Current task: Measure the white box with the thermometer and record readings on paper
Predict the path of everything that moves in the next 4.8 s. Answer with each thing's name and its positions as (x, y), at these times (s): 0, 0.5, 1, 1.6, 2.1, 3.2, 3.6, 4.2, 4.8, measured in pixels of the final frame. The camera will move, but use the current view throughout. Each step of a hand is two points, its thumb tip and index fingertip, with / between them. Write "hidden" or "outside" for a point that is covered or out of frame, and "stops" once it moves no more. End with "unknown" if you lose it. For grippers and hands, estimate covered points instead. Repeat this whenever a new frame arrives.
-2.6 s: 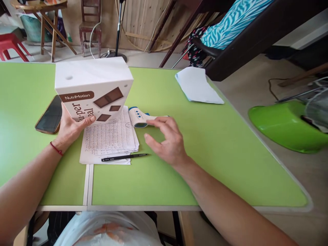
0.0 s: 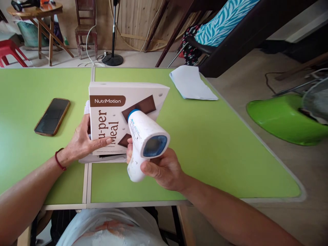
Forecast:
white NutriMotion box: (124, 116) (123, 110) (90, 92) (96, 96) (94, 93) stops
white and blue infrared thermometer: (145, 141) (150, 141) (140, 121) stops
black pen: (112, 156) (112, 156) (112, 156) (112, 156) (124, 146) (160, 147) (159, 149) (161, 149) (162, 148)
left hand: (113, 141)/(104, 122) (111, 137)/(98, 115) (90, 120)/(78, 100) (83, 117)/(76, 99) (90, 131)/(78, 125) (122, 165)/(123, 148) stops
right hand: (140, 168)/(132, 155) (143, 172)/(139, 157) (140, 129)/(141, 114) (136, 141)/(135, 141) (141, 151)/(142, 155) (133, 145)/(135, 148) stops

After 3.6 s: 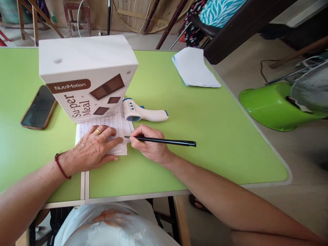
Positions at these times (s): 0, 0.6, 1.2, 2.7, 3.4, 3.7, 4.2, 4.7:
black pen: (161, 141) (162, 141) (164, 139) (165, 139) (179, 139) (140, 144) (119, 161) (120, 172)
left hand: (119, 158)/(121, 141) (119, 158)/(121, 141) (119, 159)/(121, 141) (118, 159)/(121, 141) (119, 159)/(121, 141) (105, 135)/(104, 132) (88, 111)/(60, 82) (88, 117)/(72, 93)
right hand: (131, 138)/(134, 142) (132, 138)/(136, 141) (133, 137)/(136, 141) (135, 137)/(138, 142) (140, 132)/(142, 134) (141, 128)/(139, 131) (133, 140)/(130, 140) (138, 121)/(137, 108)

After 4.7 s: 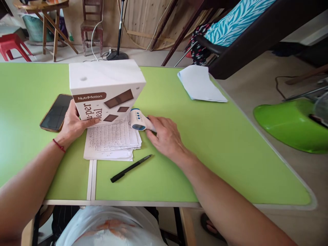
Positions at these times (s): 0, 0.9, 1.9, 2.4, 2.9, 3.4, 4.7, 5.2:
white NutriMotion box: (106, 93) (129, 112) (134, 120) (135, 120) (105, 85) (99, 92) stops
white and blue infrared thermometer: (143, 122) (170, 145) (161, 144) (160, 145) (176, 118) (145, 122) (154, 124) (154, 124)
black pen: (131, 168) (131, 168) (131, 168) (131, 168) (131, 168) (131, 168) (174, 140) (169, 144)
left hand: (100, 122)/(87, 100) (114, 133)/(102, 116) (120, 142)/(108, 122) (120, 143)/(109, 121) (100, 120)/(88, 98) (94, 116)/(83, 96) (124, 156)/(129, 139) (124, 164)/(128, 145)
right hand: (145, 129)/(144, 117) (164, 171)/(150, 156) (155, 169)/(147, 164) (153, 170)/(146, 163) (155, 144)/(161, 124) (145, 129)/(146, 119) (143, 138)/(145, 136) (140, 141)/(144, 145)

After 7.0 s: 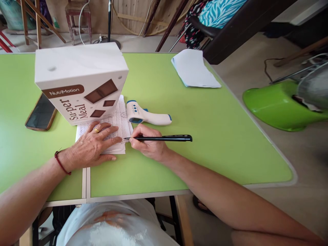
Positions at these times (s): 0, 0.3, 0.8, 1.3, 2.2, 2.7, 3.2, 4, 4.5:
white NutriMotion box: (83, 83) (83, 83) (83, 83) (83, 83) (83, 83) (83, 83) (83, 83) (82, 88) (43, 71)
black pen: (159, 138) (159, 138) (160, 140) (162, 137) (166, 138) (182, 132) (145, 157) (131, 156) (120, 160)
right hand: (130, 138)/(135, 142) (131, 138)/(135, 142) (130, 138)/(136, 141) (133, 137)/(137, 141) (136, 135)/(140, 139) (158, 114)/(154, 111) (132, 136)/(126, 136) (131, 141)/(121, 142) (135, 144)/(130, 150)

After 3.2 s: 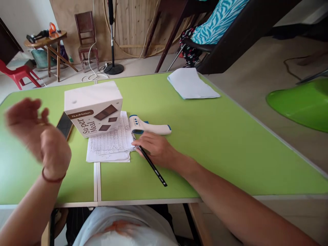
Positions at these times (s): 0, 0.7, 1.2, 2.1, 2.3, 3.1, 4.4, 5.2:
white NutriMotion box: (94, 109) (95, 109) (69, 101) (65, 101) (65, 101) (71, 108) stops
white and blue infrared thermometer: (147, 127) (147, 127) (147, 127) (147, 125) (156, 119) stops
black pen: (152, 165) (139, 165) (128, 169) (162, 132) (168, 127) (149, 146) (208, 156) (222, 148)
stack of handwritten record sheets: (110, 141) (110, 141) (110, 141) (110, 141) (110, 141) (116, 140) (136, 140) (142, 150)
right hand: (137, 145)/(132, 145) (138, 150)/(129, 152) (141, 153)/(137, 158) (152, 130)/(150, 124) (158, 126)/(158, 119) (135, 139)/(139, 134) (161, 134)/(158, 122) (196, 126)/(162, 131)

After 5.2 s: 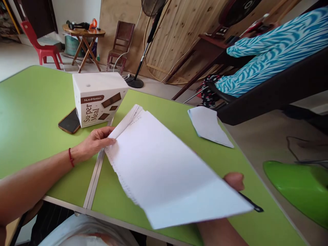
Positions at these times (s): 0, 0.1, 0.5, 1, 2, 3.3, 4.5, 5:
black pen: (249, 202) (213, 176) (197, 179) (187, 183) (185, 182) (183, 183) (179, 179) (179, 179)
stack of handwritten record sheets: (167, 171) (146, 175) (139, 171) (137, 166) (140, 165) (139, 173) (137, 169) (137, 169)
left hand: (119, 143)/(123, 134) (117, 141)/(122, 133) (117, 140)/(121, 132) (118, 137)/(119, 128) (117, 159)/(125, 134) (119, 162)/(127, 142) (119, 163)/(123, 146) (121, 160)/(122, 140)
right hand: (225, 168)/(180, 158) (221, 163)/(180, 160) (162, 162)/(172, 159) (157, 161)/(169, 160) (158, 161)/(171, 161) (157, 161)/(167, 159) (156, 160)/(164, 159) (156, 159)/(163, 157)

